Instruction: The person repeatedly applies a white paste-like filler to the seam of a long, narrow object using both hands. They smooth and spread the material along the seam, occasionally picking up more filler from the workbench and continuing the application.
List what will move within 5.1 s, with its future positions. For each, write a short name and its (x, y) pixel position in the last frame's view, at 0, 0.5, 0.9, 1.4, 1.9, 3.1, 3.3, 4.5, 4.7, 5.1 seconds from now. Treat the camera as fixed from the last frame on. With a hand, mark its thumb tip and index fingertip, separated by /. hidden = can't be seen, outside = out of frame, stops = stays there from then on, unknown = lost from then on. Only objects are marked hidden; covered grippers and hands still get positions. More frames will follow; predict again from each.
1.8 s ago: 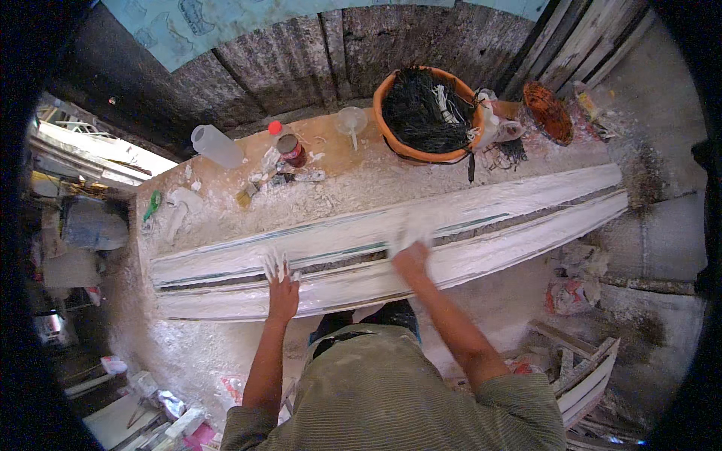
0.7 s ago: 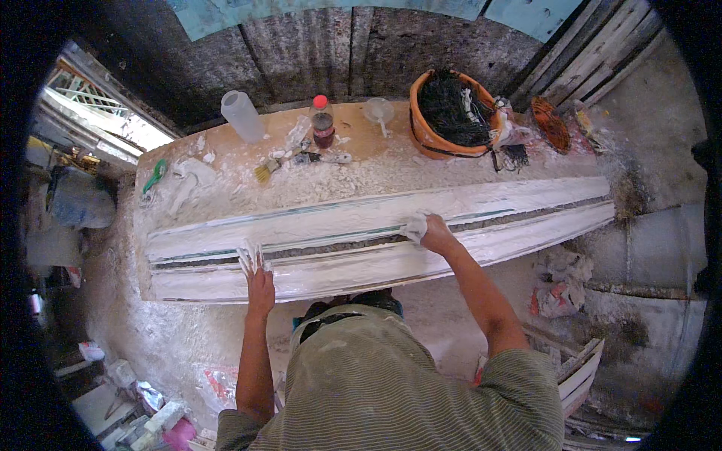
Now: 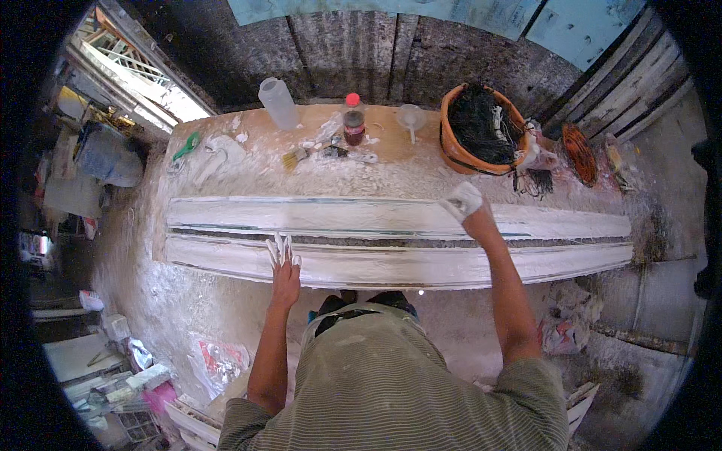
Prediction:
left hand: (296, 265)/(287, 245) (284, 271)/(280, 261) (285, 249)/(282, 224) (283, 240)/(291, 218) (322, 240)/(340, 219) (471, 250)/(484, 238) (398, 254)/(407, 238) (533, 242)/(540, 225) (546, 249)/(551, 238) (488, 254)/(497, 240)
right hand: (448, 205)/(453, 200) (516, 230)/(517, 228) (396, 237)/(410, 223) (456, 236)/(464, 241) (398, 231)/(403, 233) (490, 242)/(492, 244) (430, 249)/(443, 238) (582, 234)/(586, 231) (562, 242)/(562, 245) (509, 240)/(520, 230)

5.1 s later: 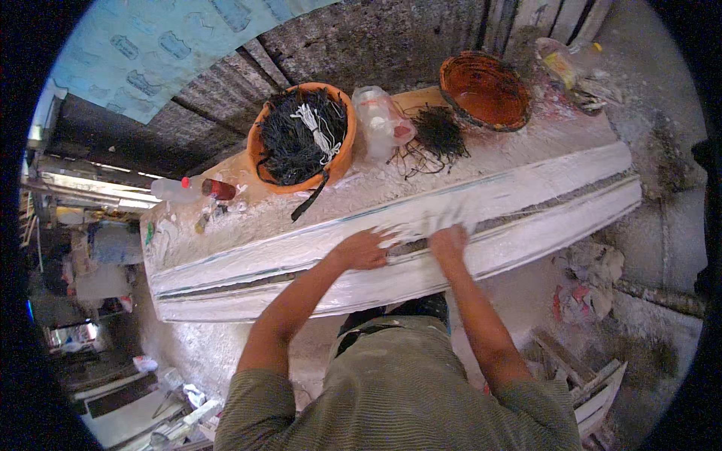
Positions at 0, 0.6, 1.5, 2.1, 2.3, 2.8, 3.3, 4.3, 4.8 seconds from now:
left hand: (385, 264)/(398, 243) (292, 278)/(302, 265) (357, 251)/(365, 233) (299, 272)/(308, 258) (333, 260)/(345, 248) (440, 225)/(445, 210) (469, 222)/(476, 208) (302, 284)/(299, 262) (296, 285)/(290, 265)
right hand: (430, 232)/(448, 214) (339, 271)/(352, 258) (367, 252)/(379, 227) (386, 254)/(392, 246) (370, 260)/(376, 257) (485, 214)/(487, 216) (503, 214)/(504, 218) (453, 218)/(457, 220) (423, 202)/(425, 201)

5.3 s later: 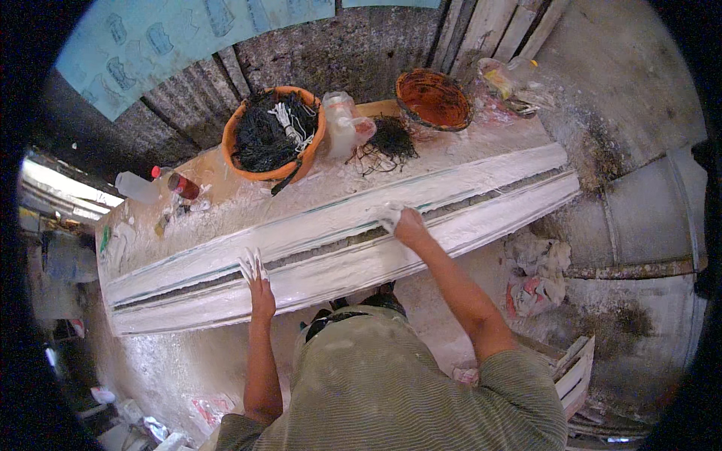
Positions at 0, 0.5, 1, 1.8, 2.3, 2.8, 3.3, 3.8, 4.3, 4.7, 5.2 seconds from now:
left hand: (262, 282)/(257, 272) (261, 289)/(254, 275) (261, 293)/(255, 281) (259, 275)/(253, 253) (284, 257)/(282, 239) (316, 257)/(310, 233) (297, 278)/(294, 254) (302, 254)/(310, 242) (424, 212)/(431, 202) (434, 202)/(437, 187) (397, 228)/(403, 215)
right hand: (379, 222)/(378, 216) (388, 219)/(385, 212) (375, 218)/(383, 201) (352, 233)/(372, 212) (345, 223)/(348, 221) (456, 191)/(458, 194) (343, 237)/(359, 212) (374, 229)/(396, 207) (461, 239)/(460, 231) (446, 211)/(446, 204) (503, 178)/(502, 181)

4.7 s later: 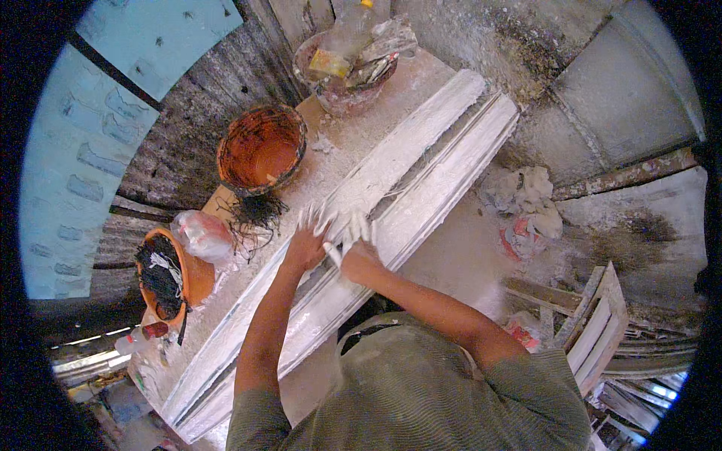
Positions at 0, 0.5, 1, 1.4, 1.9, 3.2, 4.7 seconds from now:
left hand: (331, 241)/(330, 220) (306, 290)/(308, 272) (400, 184)/(399, 170) (435, 140)/(433, 127) (468, 114)/(465, 106) (311, 317)/(291, 304) (248, 376)/(236, 365)
right hand: (343, 249)/(344, 237) (410, 155)/(412, 157) (423, 157)/(426, 157) (457, 125)/(459, 123) (478, 110)/(478, 112) (352, 231)/(353, 202) (260, 327)/(263, 319)

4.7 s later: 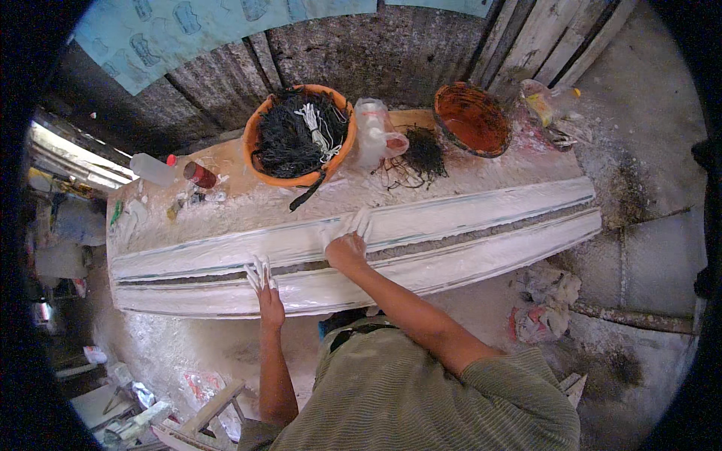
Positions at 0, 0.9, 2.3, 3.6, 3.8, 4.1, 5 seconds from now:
left hand: (274, 291)/(267, 271) (379, 249)/(390, 227) (444, 254)/(450, 236) (573, 211)/(569, 201) (574, 217)/(574, 203) (533, 227)/(537, 213) (480, 229)/(478, 208)
right hand: (334, 251)/(339, 246) (485, 208)/(485, 211) (477, 222)/(491, 204) (565, 207)/(565, 209) (566, 213)/(568, 215) (540, 216)/(541, 219) (512, 204)/(512, 207)

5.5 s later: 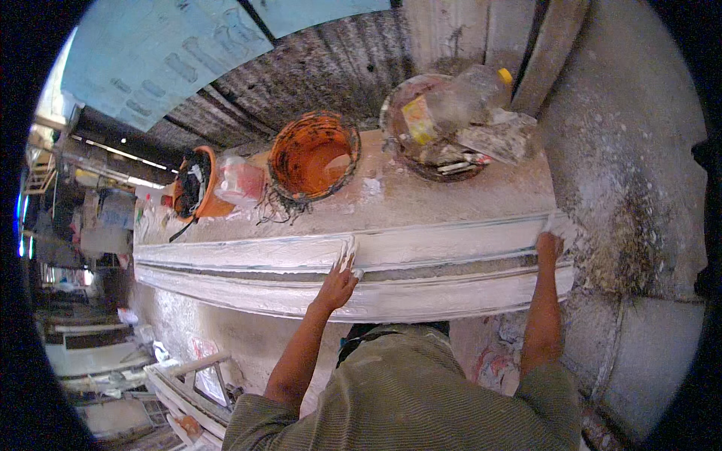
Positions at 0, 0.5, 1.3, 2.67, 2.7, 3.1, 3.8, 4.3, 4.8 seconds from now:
small lump of white filler: hidden (305, 218) (340, 262) (257, 268) (255, 270) (257, 285) hidden hidden hidden
left hand: (355, 276)/(351, 252) (315, 228)/(311, 216) (336, 271)/(340, 260) (265, 271)/(264, 259) (261, 273)/(260, 262) (260, 289)/(259, 278) (302, 275)/(312, 265) (419, 264)/(432, 251) (364, 270)/(379, 258)
right hand: (537, 237)/(541, 239) (410, 274)/(418, 262) (350, 275)/(362, 246) (348, 263)/(374, 246) (338, 265)/(361, 247) (340, 252)/(346, 252) (444, 267)/(452, 249) (480, 290)/(494, 275) (400, 274)/(412, 270)

